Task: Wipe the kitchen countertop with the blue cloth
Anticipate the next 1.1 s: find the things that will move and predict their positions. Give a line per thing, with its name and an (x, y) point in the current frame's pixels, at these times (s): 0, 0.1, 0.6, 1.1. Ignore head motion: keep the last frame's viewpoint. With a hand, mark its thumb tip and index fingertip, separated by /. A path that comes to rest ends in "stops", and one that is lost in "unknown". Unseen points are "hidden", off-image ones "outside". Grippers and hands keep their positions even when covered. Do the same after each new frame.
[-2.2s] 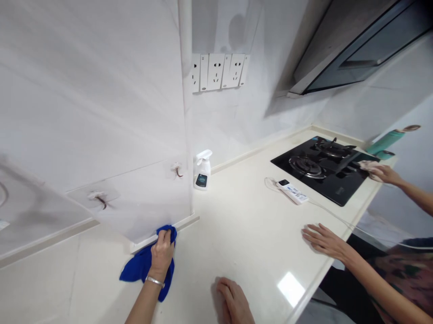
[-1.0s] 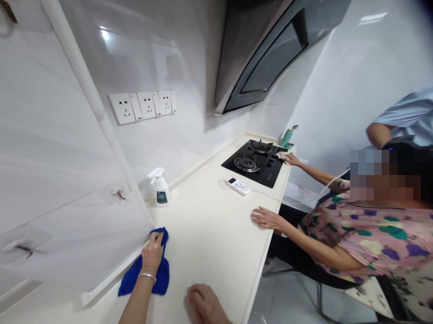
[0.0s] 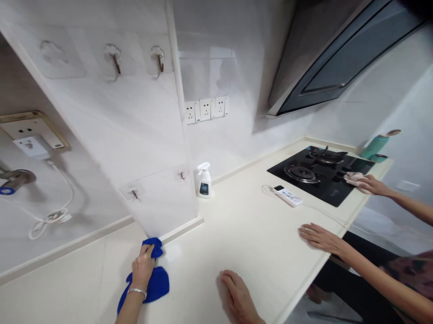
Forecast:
blue cloth: (147, 274) (148, 276) (166, 256) (190, 238)
left hand: (147, 257)/(153, 245) (150, 256)/(157, 244) (175, 241)/(183, 230) (196, 225)/(203, 217)

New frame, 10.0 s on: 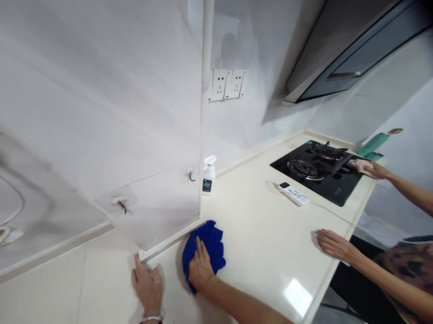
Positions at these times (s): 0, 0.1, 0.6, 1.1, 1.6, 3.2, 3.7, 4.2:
blue cloth: (204, 252) (186, 263) (223, 285) (296, 286) (252, 264) (226, 288) (220, 291) (214, 293)
left hand: (151, 265)/(135, 255) (150, 266)/(136, 255) (152, 260)/(135, 252) (119, 292)/(109, 279) (118, 297)/(106, 284) unknown
right hand: (186, 271)/(189, 256) (169, 281)/(173, 260) (216, 318)/(206, 291) (287, 288)/(280, 268) (239, 265)/(238, 247) (256, 320)/(251, 298) unknown

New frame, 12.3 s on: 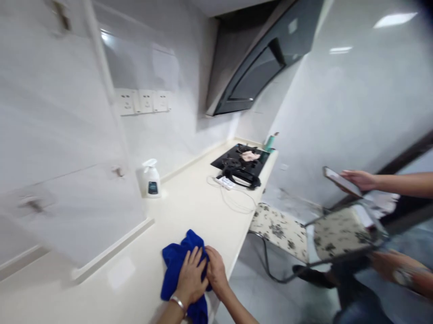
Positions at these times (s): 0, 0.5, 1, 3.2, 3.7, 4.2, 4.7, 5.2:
blue cloth: (184, 268) (141, 291) outside outside outside outside outside (135, 301)
right hand: (210, 262)/(204, 251) (213, 267)/(204, 257) (214, 275)/(205, 264) unknown

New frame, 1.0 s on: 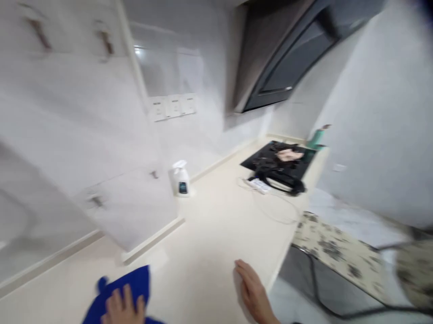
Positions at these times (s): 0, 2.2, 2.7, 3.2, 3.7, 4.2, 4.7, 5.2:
blue cloth: (123, 300) outside (35, 318) outside (164, 316) (167, 292) (172, 255) (184, 293)
left hand: (140, 305)/(132, 285) outside (61, 283)/(47, 286) (117, 298)/(115, 281) (134, 320)/(127, 306) (123, 303)/(120, 309) (119, 249)/(113, 252) (153, 316)/(151, 320)

